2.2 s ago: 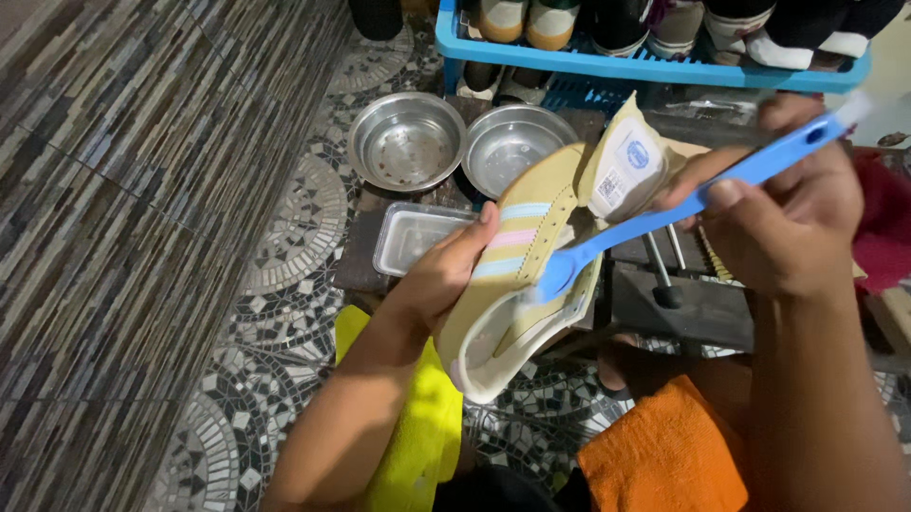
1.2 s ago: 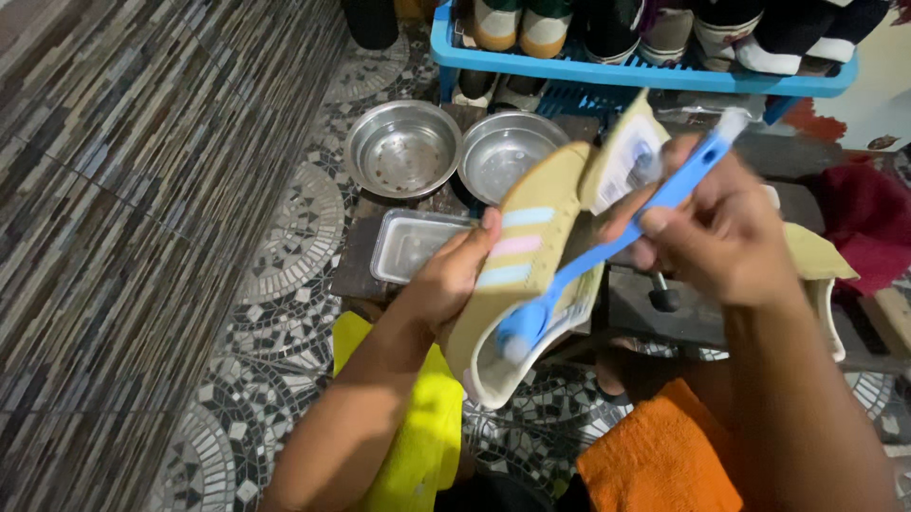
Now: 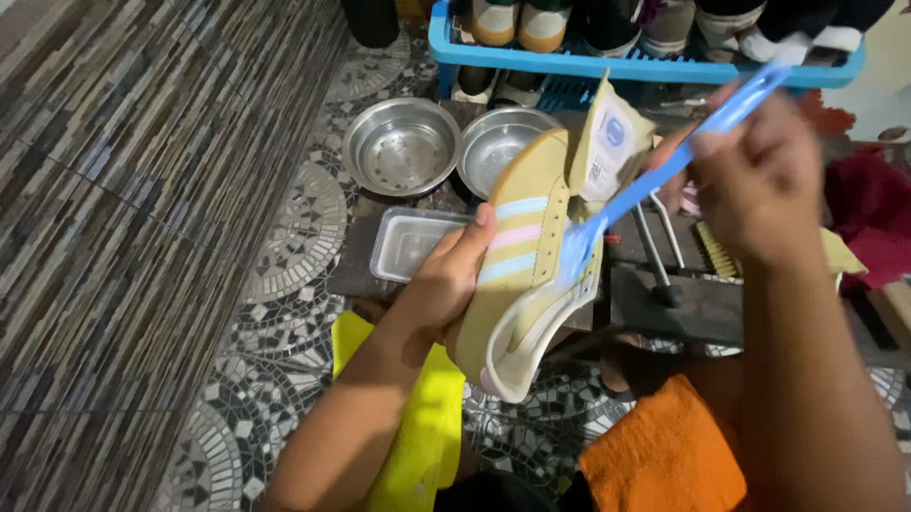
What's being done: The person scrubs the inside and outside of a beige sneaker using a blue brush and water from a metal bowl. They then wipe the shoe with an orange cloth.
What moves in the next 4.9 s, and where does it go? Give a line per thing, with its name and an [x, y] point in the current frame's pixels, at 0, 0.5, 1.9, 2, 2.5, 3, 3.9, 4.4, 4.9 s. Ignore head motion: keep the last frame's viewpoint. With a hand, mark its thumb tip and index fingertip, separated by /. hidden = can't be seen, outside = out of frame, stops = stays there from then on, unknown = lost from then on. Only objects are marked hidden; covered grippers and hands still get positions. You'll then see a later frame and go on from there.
long blue brush: [666, 171] [666, 171] [647, 169] [667, 167] [631, 203] [597, 223] [647, 174] [669, 168] [621, 196]
left hand: [485, 208]/[535, 239] [484, 202]/[536, 232] [479, 205]/[547, 223] [481, 205]/[544, 231] [483, 202]/[541, 233] [483, 203]/[568, 228] [479, 204]/[566, 243] [485, 206]/[563, 228] [482, 200]/[563, 230]
right hand: [697, 146]/[696, 127] [705, 141]/[713, 119] [690, 149]/[690, 123] [702, 140]/[709, 119] [668, 181]/[666, 165] [638, 186]/[646, 172] [680, 151]/[685, 150] [702, 138]/[712, 137] [664, 158]/[673, 156]

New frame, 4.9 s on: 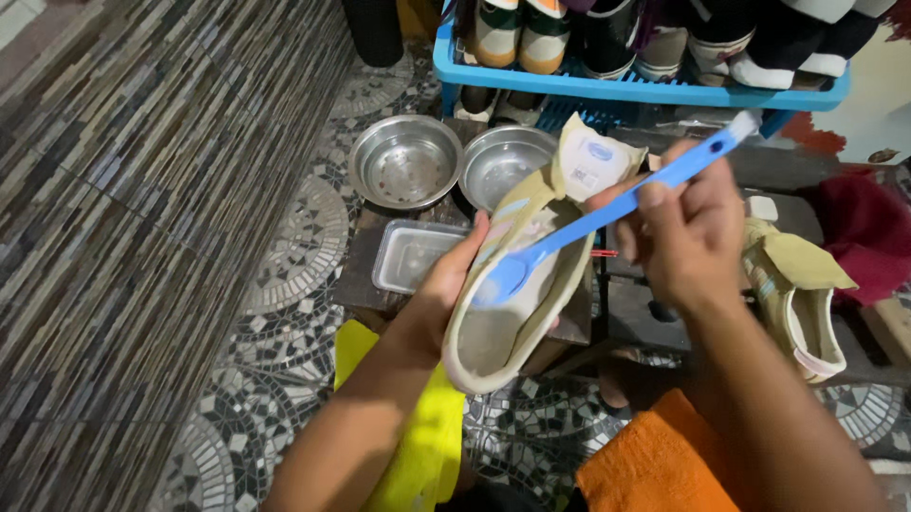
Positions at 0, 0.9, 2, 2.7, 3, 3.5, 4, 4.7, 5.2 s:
long blue brush: [616, 209] [620, 203] [599, 238] [635, 210] [657, 192] [631, 213] [594, 268] [600, 255] [612, 223]
right hand: [657, 174]/[666, 172] [655, 173]/[660, 175] [638, 206]/[637, 203] [668, 193]/[675, 180] [687, 170]/[699, 158] [660, 196]/[667, 194] [614, 255]/[621, 250] [631, 239]/[632, 225] [639, 208]/[645, 197]

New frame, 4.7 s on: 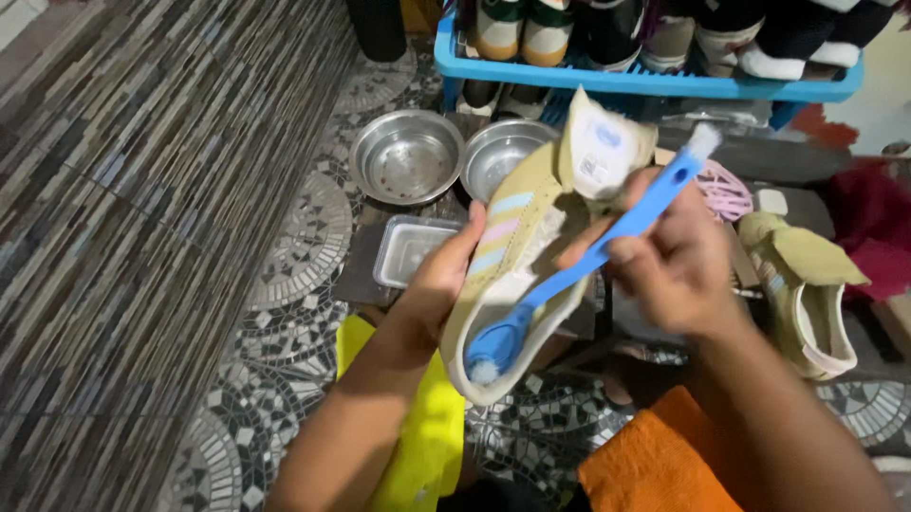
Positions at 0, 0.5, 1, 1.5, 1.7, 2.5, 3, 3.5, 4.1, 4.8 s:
long blue brush: [598, 253] [609, 220] [653, 180] [675, 176] [638, 204] [645, 176] [667, 179] [632, 205] [661, 174] [649, 191]
left hand: [480, 213]/[554, 241] [474, 210]/[547, 235] [476, 213]/[555, 229] [474, 209]/[542, 232] [471, 208]/[545, 233] [470, 210]/[543, 228] [474, 212]/[539, 231] [473, 208]/[532, 227] [465, 209]/[539, 223] [465, 209]/[520, 226]
right hand: [629, 236]/[630, 222] [637, 204]/[643, 192] [683, 165]/[698, 147] [703, 162]/[722, 156] [673, 181]/[688, 177] [677, 161]/[684, 154] [698, 153]/[707, 144] [665, 177]/[679, 168] [692, 151]/[701, 148] [684, 175]/[696, 162]

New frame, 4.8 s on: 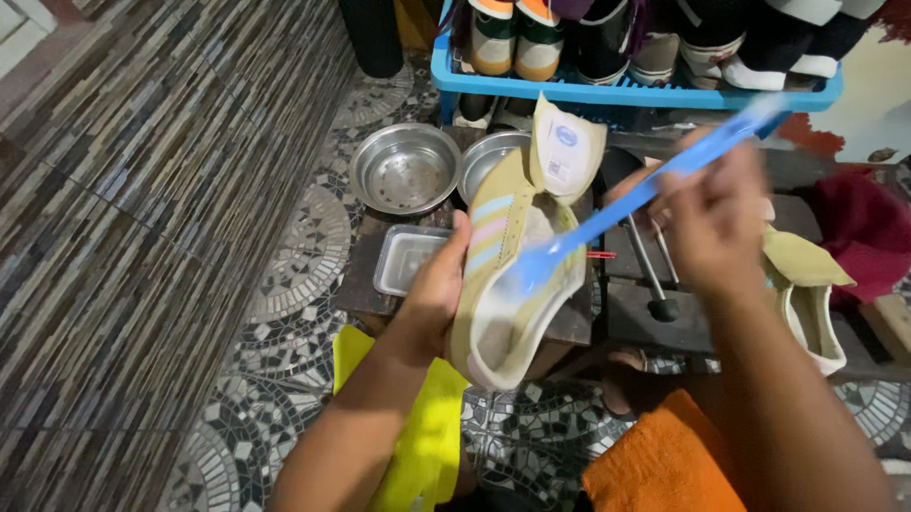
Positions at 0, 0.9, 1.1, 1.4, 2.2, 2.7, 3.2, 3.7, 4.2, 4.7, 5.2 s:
beige sneaker with pastel stripes: [518, 260] [472, 237] [457, 231] [449, 227] [374, 218] [352, 231] [349, 222] [349, 217] [347, 219] [355, 219] [377, 219]
long blue brush: [638, 196] [764, 171] [675, 217] [626, 245] [534, 255] [480, 238] [481, 260] [486, 269] [479, 254] [493, 263] [507, 277]
left hand: [463, 214]/[516, 231] [409, 201]/[509, 210] [398, 202]/[483, 194] [407, 202]/[461, 177] [310, 211]/[385, 181] [281, 228]/[353, 184] [278, 229]/[351, 188] [281, 217]/[341, 180] [280, 222]/[344, 180] [286, 218]/[357, 177] [311, 213]/[386, 178]
right hand: [670, 180]/[681, 168] [839, 157]/[835, 148] [679, 215]/[671, 213] [632, 261]/[625, 244] [595, 318]/[540, 304] [553, 265]/[530, 226] [528, 282]/[524, 262] [531, 283]/[519, 267] [531, 273]/[517, 253] [542, 283]/[525, 257] [546, 291]/[531, 267]

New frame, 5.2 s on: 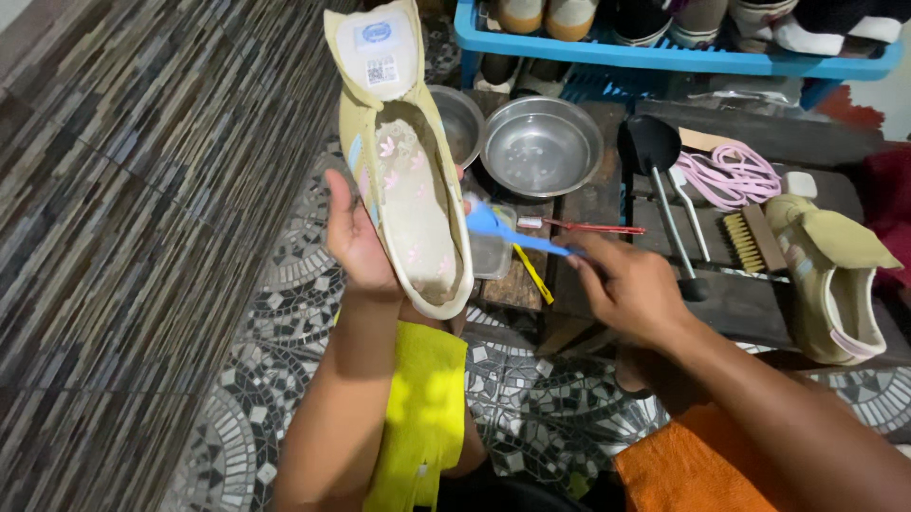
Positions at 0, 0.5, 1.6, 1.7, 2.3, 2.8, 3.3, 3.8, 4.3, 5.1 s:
beige sneaker with pastel stripes: [403, 182] [429, 180] [482, 191] [482, 192] [485, 201] [517, 220] [529, 223] [469, 207] [508, 244] [526, 235]
long blue brush: [548, 246] [638, 211] [664, 223] [658, 222] [715, 235] stops
orange cloth: [709, 461] [709, 461] [709, 461] [709, 461] [709, 461] [701, 463] [698, 398] [730, 212] [688, 235] [641, 284]
left hand: [335, 174]/[413, 138] [363, 165]/[432, 131] [428, 153]/[471, 138] [429, 153]/[474, 138] [414, 167]/[502, 155] [447, 191]/[518, 167] [488, 228]/[538, 187] [437, 209]/[516, 186] [484, 230]/[561, 190] [503, 253]/[533, 205]
right hand: [576, 264]/[560, 238] [661, 246]/[646, 220] [656, 245]/[667, 247] [646, 244]/[661, 235] [688, 357]/[718, 310] [727, 489]/[756, 451] [685, 388]/[711, 333] [746, 220]/[753, 175] [722, 234]/[738, 185] [655, 293]/[661, 267]

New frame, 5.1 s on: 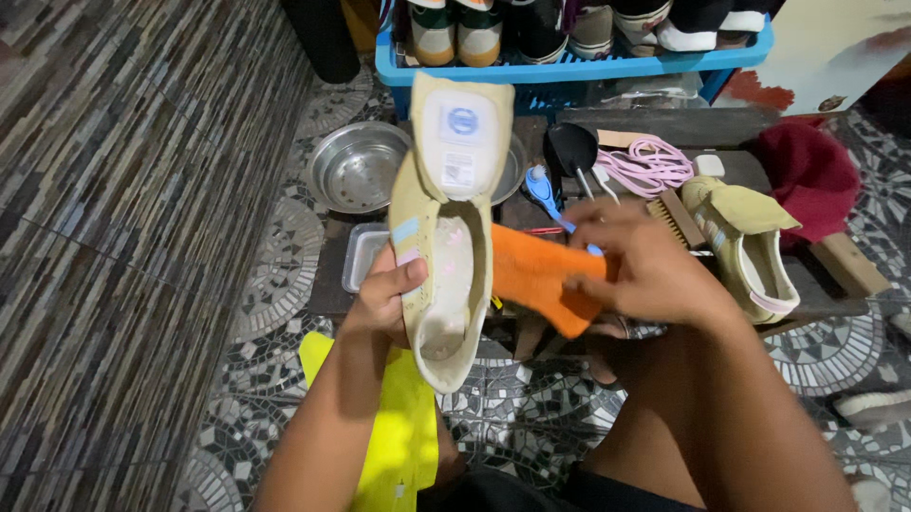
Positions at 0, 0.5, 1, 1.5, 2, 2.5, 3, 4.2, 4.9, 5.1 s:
beige sneaker with pastel stripes: [444, 249] [454, 258] [453, 241] [456, 225] [467, 217] [473, 223] [455, 222] [446, 214] [481, 228] [502, 228]
orange cloth: [548, 277] [523, 317] [570, 283] [526, 315] [503, 300] [511, 290] [490, 278] [459, 263] [492, 323] [521, 295]
left hand: [424, 268]/[448, 221] [413, 237]/[489, 233] [421, 244]/[468, 219] [478, 278]/[425, 191] [479, 277]/[432, 187] [482, 288]/[433, 195] [410, 259]/[411, 204] [388, 226]/[398, 188] [416, 213]/[446, 189] [416, 233]/[474, 201]
right hand: [572, 284]/[573, 260] [541, 318]/[534, 320] [590, 275]/[588, 237] [535, 306]/[532, 277] [496, 295]/[500, 260] [512, 287]/[509, 259] [481, 309]/[475, 275] [466, 300]/[475, 302] [494, 334]/[495, 347] [496, 323]/[484, 292]

